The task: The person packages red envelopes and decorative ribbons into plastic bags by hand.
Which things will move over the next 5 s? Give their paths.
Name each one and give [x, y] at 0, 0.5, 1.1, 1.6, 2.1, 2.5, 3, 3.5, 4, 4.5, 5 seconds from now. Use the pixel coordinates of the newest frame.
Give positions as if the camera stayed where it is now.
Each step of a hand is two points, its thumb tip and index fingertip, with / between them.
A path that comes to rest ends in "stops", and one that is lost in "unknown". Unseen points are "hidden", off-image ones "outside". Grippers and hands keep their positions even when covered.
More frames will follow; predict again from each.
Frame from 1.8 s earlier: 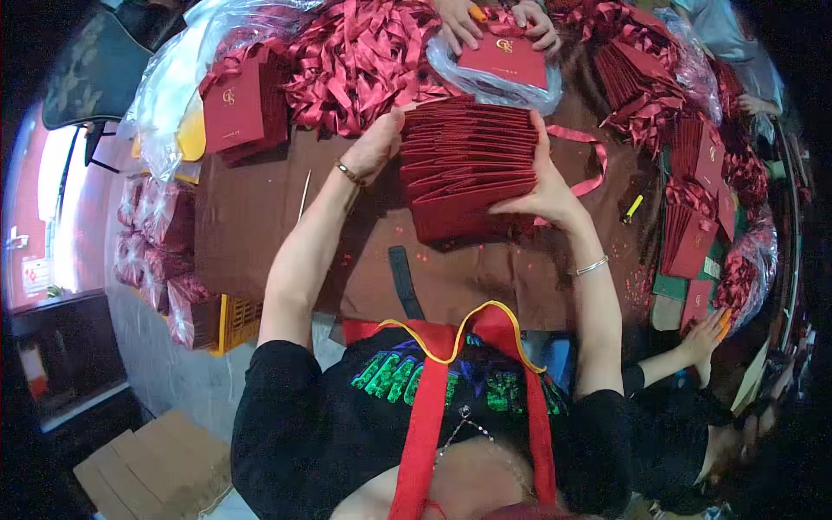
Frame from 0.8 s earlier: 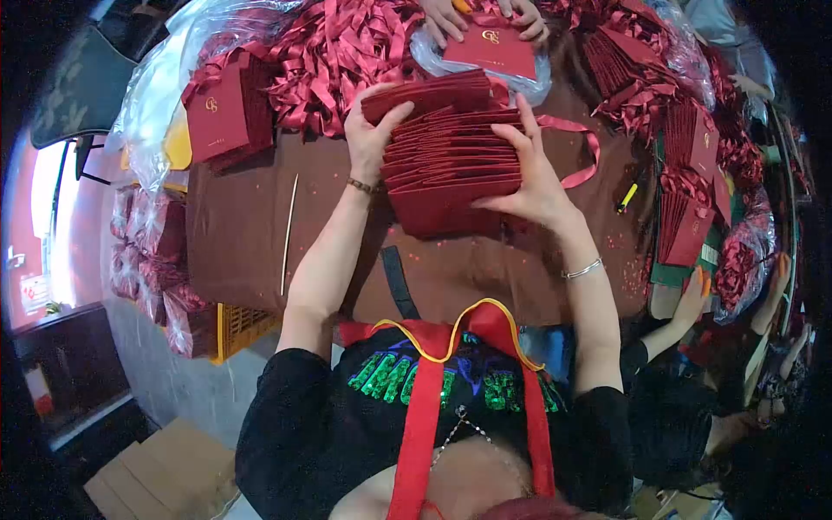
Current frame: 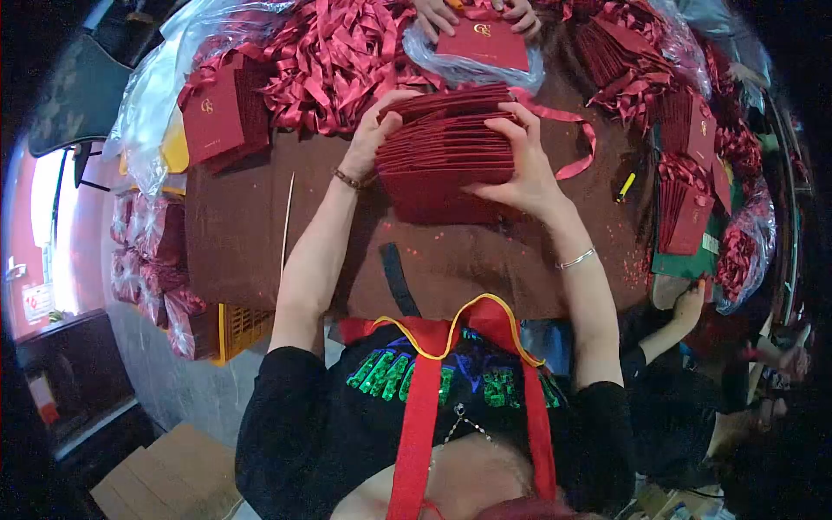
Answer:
stack of red paper gift bags with ribbon handles: [449, 156] [447, 165] [457, 167] [461, 161] [459, 159] [487, 170] [501, 181] [469, 199] [483, 184] [474, 152] [451, 161]
left hand: [400, 114]/[419, 98] [368, 117]/[432, 119] [446, 208]/[408, 113] [452, 172]/[419, 119] [437, 185]/[418, 120] [461, 166]/[497, 106] [451, 158]/[472, 138] [434, 200]/[457, 148] [452, 190]/[449, 141] [433, 170]/[413, 118] [405, 154]/[399, 135]
right hand: [477, 187]/[490, 123] [467, 184]/[510, 99] [469, 208]/[550, 114] [480, 182]/[519, 124] [478, 191]/[511, 119] [479, 185]/[515, 125] [507, 211]/[564, 153] [526, 166]/[484, 89] [439, 305]/[447, 297] [494, 195]/[489, 170] [488, 163]/[464, 147]

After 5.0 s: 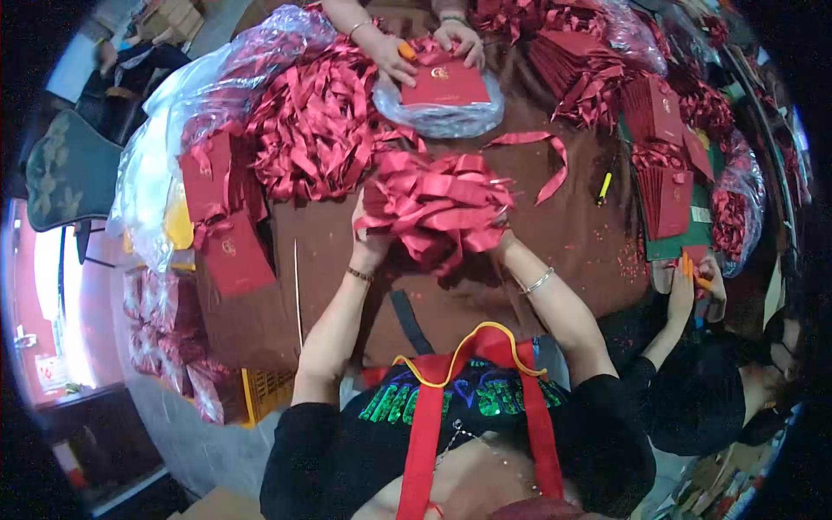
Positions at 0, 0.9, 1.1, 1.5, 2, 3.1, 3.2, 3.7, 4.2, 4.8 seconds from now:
stack of red paper gift bags with ribbon handles: [435, 205] [427, 184] [426, 176] [426, 174] [471, 205] [473, 271] [477, 269] [476, 267] [508, 229] [421, 165]
left hand: [392, 208]/[384, 191] [384, 195]/[383, 180] [371, 188]/[380, 173] [394, 194]/[385, 175] [407, 230]/[365, 170] [460, 263]/[485, 195] [450, 258]/[481, 198] [461, 243]/[458, 229] [474, 244]/[467, 206] [392, 187]/[377, 151]
right hand: [469, 200]/[445, 189] [474, 179]/[447, 169] [460, 185]/[441, 176] [450, 208]/[446, 173] [511, 236]/[512, 180] [504, 251]/[492, 236] [505, 252]/[496, 240] [507, 252]/[507, 227] [539, 257]/[553, 199] [446, 187]/[466, 131]

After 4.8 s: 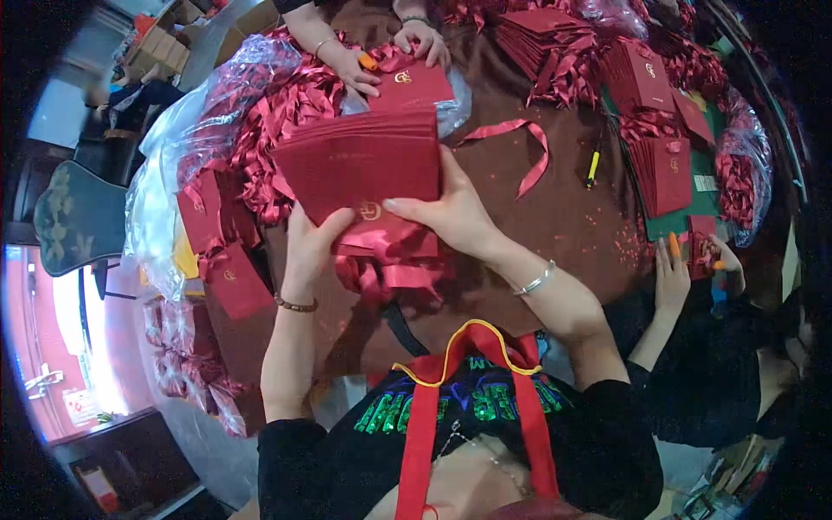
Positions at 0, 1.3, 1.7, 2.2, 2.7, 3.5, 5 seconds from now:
stack of red paper gift bags with ribbon handles: [370, 182] [402, 85] [404, 86] [403, 97] [395, 90] [401, 88] [410, 87]
left hand: [347, 208]/[332, 174] [378, 70]/[391, 72] [387, 69]/[393, 72] [384, 79]/[389, 83] [387, 84]/[391, 88] [395, 82]/[376, 93] [150, 264]/[150, 254]
right hand: [392, 202]/[410, 139] [462, 141]/[457, 127] [466, 141]/[459, 129] [469, 143]/[461, 134] [406, 84]/[418, 69] [407, 81]/[413, 73] [255, 228]/[258, 226]

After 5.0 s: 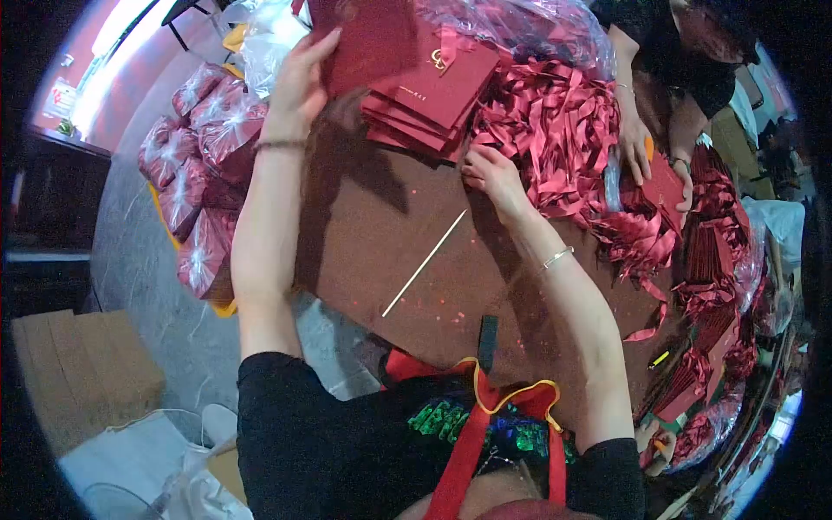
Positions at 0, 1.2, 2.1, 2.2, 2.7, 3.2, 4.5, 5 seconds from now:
stack of red paper gift bags with ribbon handles: [422, 88] [364, 137] [604, 316] [598, 321] [581, 323] [571, 301] [577, 317] [576, 316]
left hand: [340, 42]/[342, 30] [322, 146]/[321, 114] [582, 332]/[661, 300] [585, 332]/[663, 302] [588, 329]/[664, 284] [643, 239]/[644, 196] [570, 341]/[594, 265] [570, 338]/[590, 299]
right hand: [472, 152]/[465, 148] [385, 192]/[465, 131] [665, 342]/[657, 304] [660, 329]/[651, 290] [594, 343]/[642, 306] [588, 347]/[619, 297] [650, 322]/[653, 320] [642, 304]/[641, 294]

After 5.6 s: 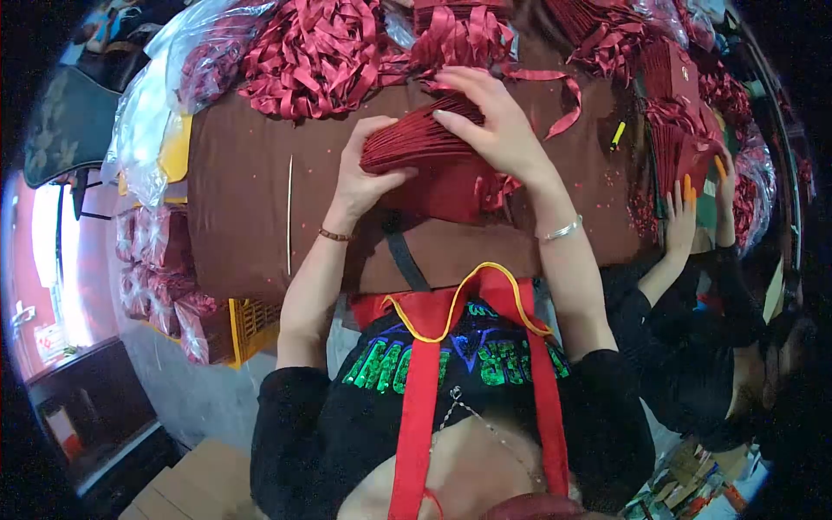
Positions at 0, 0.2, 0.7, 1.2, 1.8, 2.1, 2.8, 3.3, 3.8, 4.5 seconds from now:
stack of red paper gift bags with ribbon handles: [439, 159] [431, 153] [430, 154] [420, 124] [437, 131] [439, 127] [463, 136] [463, 131] [472, 131] [473, 128]
left hand: [414, 172]/[393, 124] [415, 170]/[388, 116] [421, 172]/[360, 103] [362, 106]/[364, 73] [338, 93]/[386, 86] [364, 88]/[392, 89] [416, 131]/[435, 55] [413, 130]/[433, 49] [424, 135]/[446, 73] [432, 127]/[438, 91]
right hand: [444, 126]/[444, 80] [461, 158]/[464, 90] [462, 200]/[486, 100] [447, 156]/[489, 65] [456, 143]/[500, 67] [456, 141]/[487, 80] [485, 88]/[471, 64] [483, 78]/[477, 66] [550, 69]/[547, 58] [473, 153]/[495, 72]

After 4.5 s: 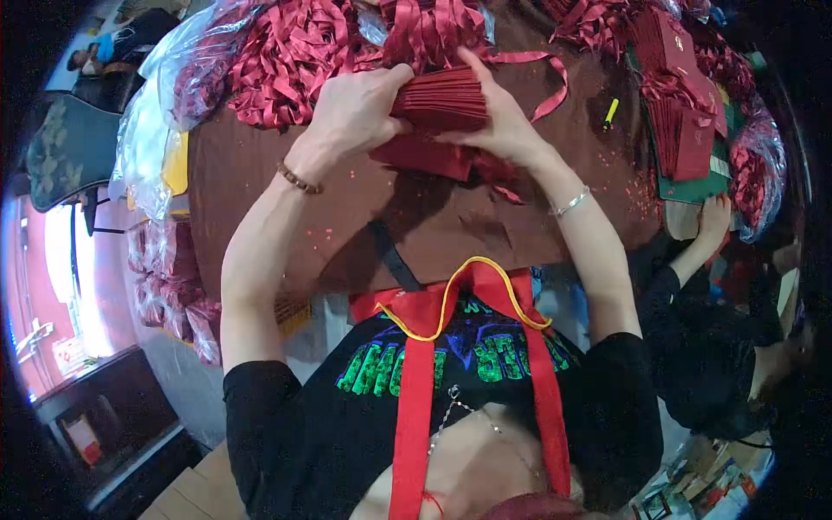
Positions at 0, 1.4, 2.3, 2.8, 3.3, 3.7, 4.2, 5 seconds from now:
stack of red paper gift bags with ribbon handles: [439, 120] [435, 135] [437, 122] [441, 123] [436, 120] [431, 115] [407, 135] [446, 115]
left hand: [398, 124]/[400, 87] [411, 142]/[415, 57] [403, 121]/[402, 91] [404, 140]/[388, 98] [391, 150]/[373, 118] [391, 139]/[375, 115] [378, 147]/[369, 109] [378, 137]/[371, 92]
right hand: [443, 145]/[457, 58] [438, 140]/[453, 98] [445, 153]/[454, 128] [473, 161]/[473, 123] [483, 136]/[462, 111] [503, 97]/[460, 90] [432, 119]/[407, 106] [484, 118]/[460, 105]

